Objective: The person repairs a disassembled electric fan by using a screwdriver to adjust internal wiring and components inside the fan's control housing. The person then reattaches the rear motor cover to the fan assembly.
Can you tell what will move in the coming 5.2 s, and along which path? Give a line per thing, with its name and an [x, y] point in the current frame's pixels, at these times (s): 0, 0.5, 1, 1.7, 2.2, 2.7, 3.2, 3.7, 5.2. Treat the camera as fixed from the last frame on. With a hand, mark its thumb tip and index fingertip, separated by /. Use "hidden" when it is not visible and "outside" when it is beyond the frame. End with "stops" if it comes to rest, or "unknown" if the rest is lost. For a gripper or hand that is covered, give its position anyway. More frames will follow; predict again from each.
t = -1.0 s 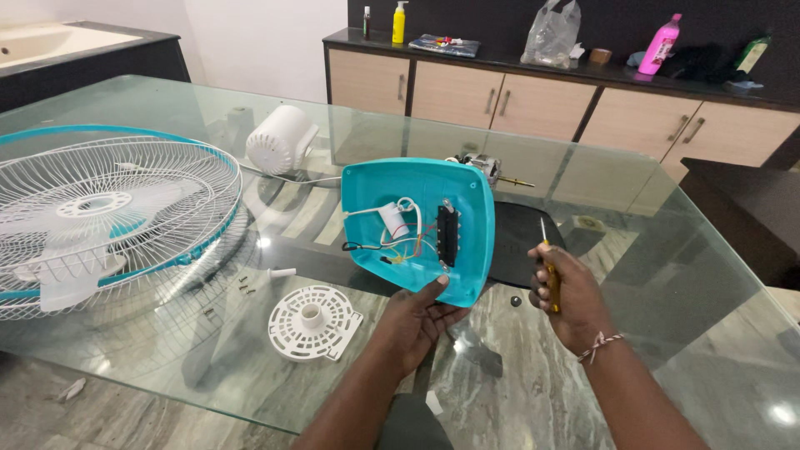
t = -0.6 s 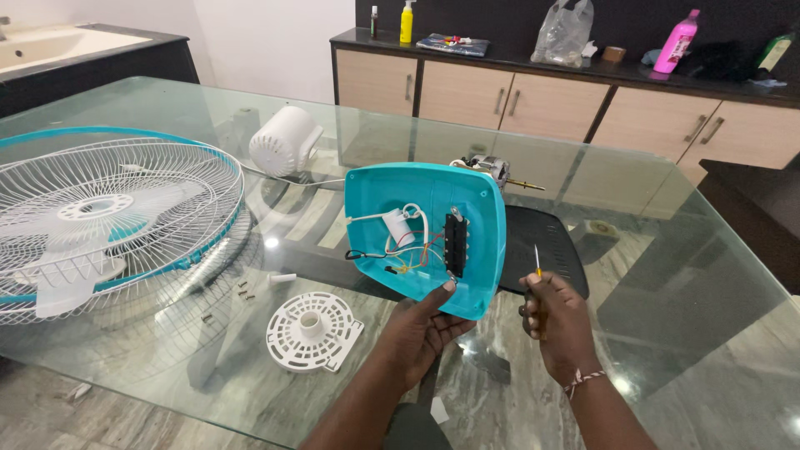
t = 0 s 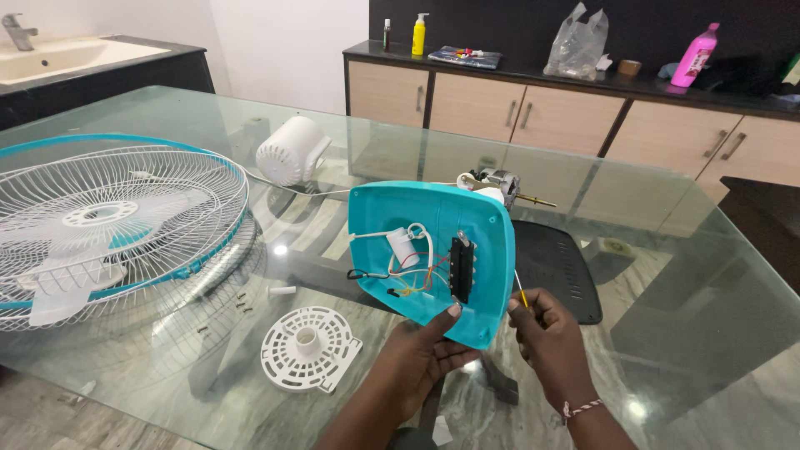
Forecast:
teal fan base with neck and motor: [431, 260] [415, 264] [416, 251] [422, 258] [489, 291] [499, 299] [500, 296] [500, 292] [456, 285]
yellow-handled screwdriver: [524, 300] [503, 302] [482, 303] [514, 270] [532, 251] hidden hidden hidden hidden
round white slotted motor cover: [309, 347] [309, 347] [309, 347] [309, 347] [309, 347] [309, 347] [303, 342] [298, 318] [639, 253]
left hand: [453, 307]/[462, 311] [436, 334]/[428, 359] [435, 281]/[429, 265] [370, 240]/[356, 218] [407, 255]/[397, 239] [294, 305]/[293, 287] [299, 349]/[278, 307] [301, 332]/[286, 302] [591, 268]/[568, 265]
right hand: [512, 301]/[508, 306] [460, 277]/[450, 266] [456, 266]/[440, 247] [478, 273]/[456, 247] [529, 275]/[513, 258] [556, 286]/[556, 263] [562, 274]/[563, 260] [615, 226]/[609, 222] [633, 263]/[611, 245]

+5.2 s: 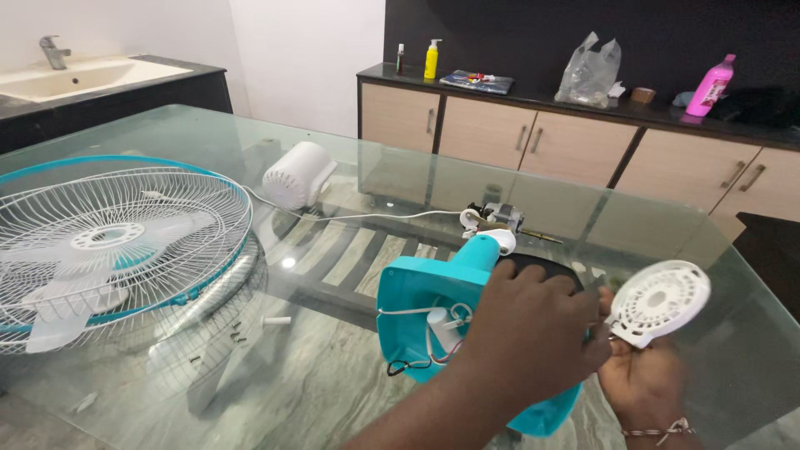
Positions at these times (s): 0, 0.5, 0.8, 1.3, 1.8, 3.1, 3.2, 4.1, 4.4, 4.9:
teal fan base with neck and motor: [460, 328] [399, 288] [383, 280] [371, 284] [345, 239] [337, 210] [335, 215] [359, 220] [361, 218] [359, 212]
round white slotted motor cover: [659, 301] [544, 287] [512, 261] [477, 258] [480, 258] [496, 330] [492, 346] [465, 378] [466, 397] outside
left hand: [604, 329]/[579, 322] [468, 288]/[465, 283] [431, 284]/[432, 281] [396, 269]/[390, 266] [325, 206]/[307, 214] [476, 295]/[480, 274] [472, 307]/[482, 283] [468, 324]/[486, 304] [454, 327]/[483, 304] [450, 324]/[473, 299]
right hand: [653, 312]/[628, 290] [529, 249]/[510, 261] [493, 226]/[480, 243] [472, 233]/[462, 234] [493, 229]/[482, 226] [517, 274]/[496, 281] [518, 282]/[495, 290] [494, 330]/[476, 329] [492, 335]/[475, 335] [587, 422]/[632, 395]

